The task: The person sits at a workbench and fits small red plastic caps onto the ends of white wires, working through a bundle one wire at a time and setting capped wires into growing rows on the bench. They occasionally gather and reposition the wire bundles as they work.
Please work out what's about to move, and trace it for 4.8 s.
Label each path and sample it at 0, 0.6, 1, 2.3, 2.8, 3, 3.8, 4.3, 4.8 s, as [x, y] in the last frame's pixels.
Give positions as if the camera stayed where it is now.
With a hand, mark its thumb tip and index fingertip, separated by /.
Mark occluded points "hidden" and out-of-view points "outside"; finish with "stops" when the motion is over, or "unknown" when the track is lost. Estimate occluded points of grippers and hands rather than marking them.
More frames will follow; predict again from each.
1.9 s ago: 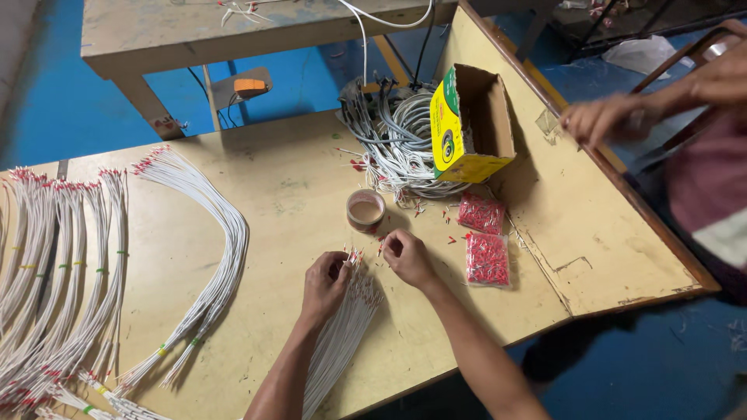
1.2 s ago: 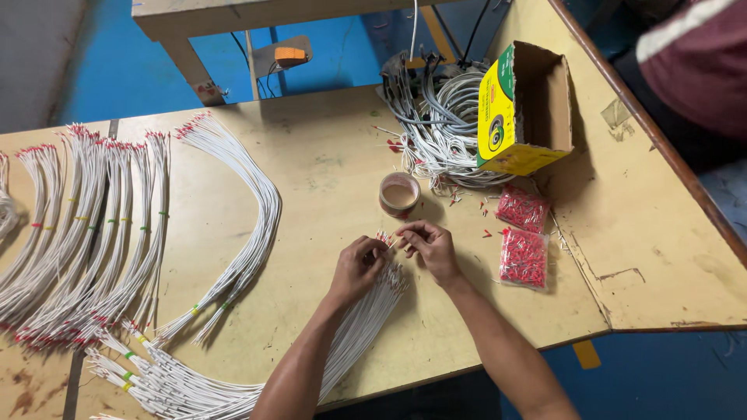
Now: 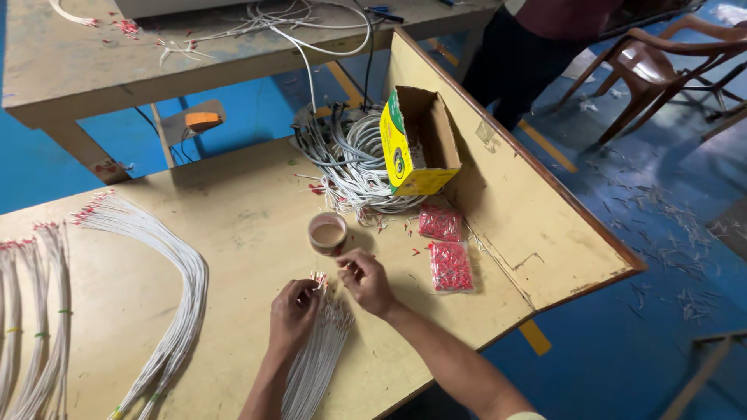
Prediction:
bundle of white wires with red caps: [294, 379] [288, 411] [283, 414] [291, 361] [290, 355] [291, 356] [276, 399] [270, 399] [285, 394]
left hand: [316, 292]/[316, 287] [304, 292]/[302, 286] [289, 289]/[288, 293] [306, 315]/[290, 320] [301, 315]/[289, 321] [300, 312]/[289, 321] [299, 309]/[291, 314] [296, 300]/[289, 306] [317, 304]/[295, 305]
right hand: [340, 272]/[340, 263] outside outside [364, 291]/[357, 288] [364, 291]/[357, 288] [364, 291]/[356, 288] [366, 288]/[360, 286] stops

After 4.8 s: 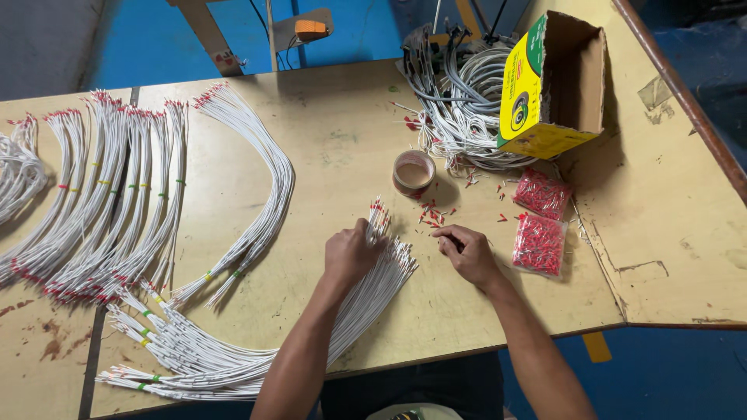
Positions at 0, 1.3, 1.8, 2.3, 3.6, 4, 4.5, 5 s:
bundle of white wires with red caps: [340, 309] [336, 313] [334, 314] [346, 314] [345, 307] [336, 314] [334, 312] [327, 318]
left hand: [386, 240]/[364, 234] [377, 227]/[368, 232] [380, 223]/[372, 233] [388, 229]/[373, 231] [382, 223]/[371, 226] [376, 219]/[373, 221] [378, 218]/[375, 222] [368, 218]/[382, 230]
right hand: [442, 240]/[435, 236] [443, 242]/[436, 237] [443, 242]/[437, 238] [441, 243]/[436, 239] [436, 244]/[432, 240] [437, 243]/[433, 238] [379, 254]/[374, 258] [383, 255]/[380, 261]

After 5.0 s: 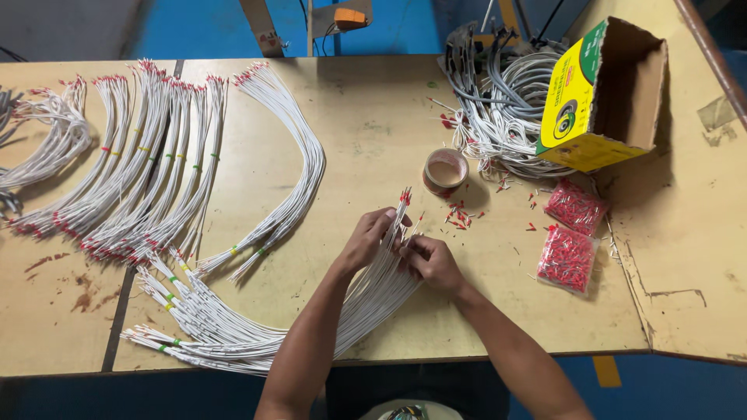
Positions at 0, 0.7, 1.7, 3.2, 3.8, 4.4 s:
bundle of white wires with red caps: [343, 306] [342, 305] [343, 303] [354, 260] [405, 191] [368, 156]
left hand: [395, 211]/[407, 225] [395, 214]/[401, 213] [407, 228]/[415, 228] [333, 322]/[321, 281] [360, 240]/[358, 237] [362, 201]/[359, 190]
right hand: [404, 250]/[400, 256] [403, 257]/[400, 261] [404, 256]/[394, 258] [368, 227]/[361, 239] [435, 122]/[428, 139] [361, 75]/[359, 90]

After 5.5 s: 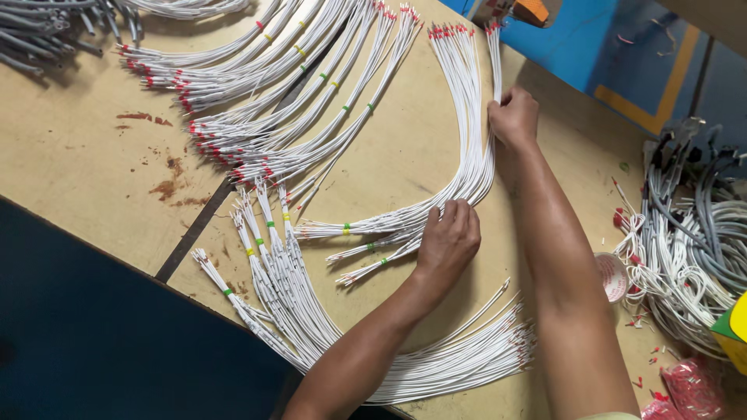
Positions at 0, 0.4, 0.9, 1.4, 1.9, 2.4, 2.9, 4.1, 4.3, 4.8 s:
bundle of white wires with red caps: [487, 181] [487, 179] [484, 183] [486, 231] stops
bundle of uncapped white wires with green tape: [379, 393] [379, 393] [379, 393] [379, 393] [379, 393] [379, 393] [379, 393] [356, 389] stops
left hand: [461, 225]/[463, 208] [461, 221]/[463, 204] [473, 222]/[477, 207] [515, 275]/[534, 262] [267, 325]/[275, 311] [261, 280]/[273, 258] [263, 237]/[268, 229] [221, 306]/[229, 295] [222, 291]/[216, 290] [263, 289]/[285, 266]
right hand: [486, 93]/[496, 96] [485, 92]/[505, 87] [493, 284]/[511, 261] [477, 344]/[492, 321] [499, 347]/[505, 329] [496, 342]/[502, 330] [495, 341]/[499, 331] [387, 386]/[389, 377] [405, 378]/[416, 377] [463, 366]/[473, 368]

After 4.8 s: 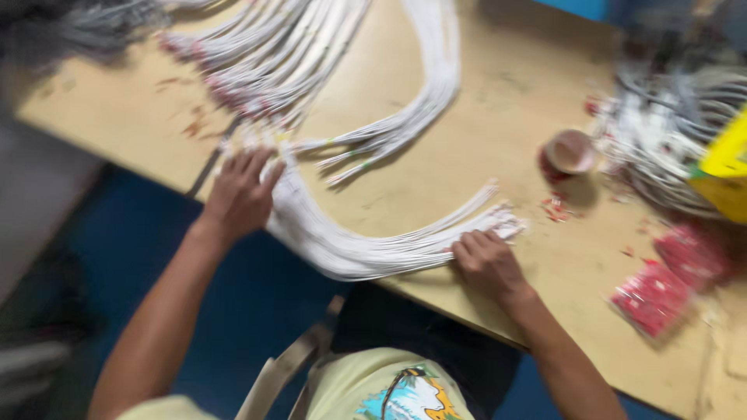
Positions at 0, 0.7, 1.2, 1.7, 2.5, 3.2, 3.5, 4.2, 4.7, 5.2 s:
bundle of uncapped white wires with green tape: [356, 266] [380, 271] [379, 268] [380, 268] [383, 267] [374, 268] stops
left hand: [270, 189]/[284, 167] [490, 233]/[483, 244] [487, 224]/[492, 234] [491, 226]/[491, 239] [492, 227]/[486, 238] [497, 227]/[491, 238] [493, 221]/[488, 234] stops
right hand: [453, 255]/[461, 254] [515, 231]/[523, 203] [518, 218]/[514, 196] [522, 219]/[513, 205] [507, 217]/[499, 216] [504, 219]/[503, 222] [517, 215]/[509, 218] [507, 220]/[506, 225] [516, 218]/[507, 215] [509, 218]/[503, 219]

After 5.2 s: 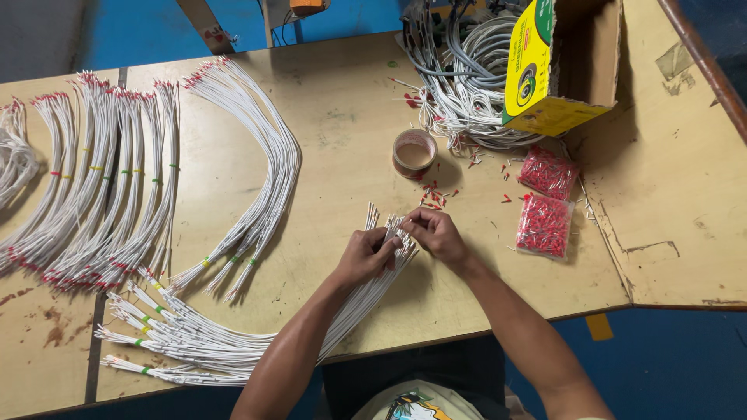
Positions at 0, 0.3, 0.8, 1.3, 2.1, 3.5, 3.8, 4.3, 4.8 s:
right hand: [407, 225]/[403, 228] [404, 223]/[407, 230] [445, 203]/[442, 207] [402, 234]/[401, 236] [407, 228]/[408, 236] [439, 209]/[435, 214] [420, 212]/[408, 217] [406, 232]/[404, 234] [407, 230]/[411, 237]

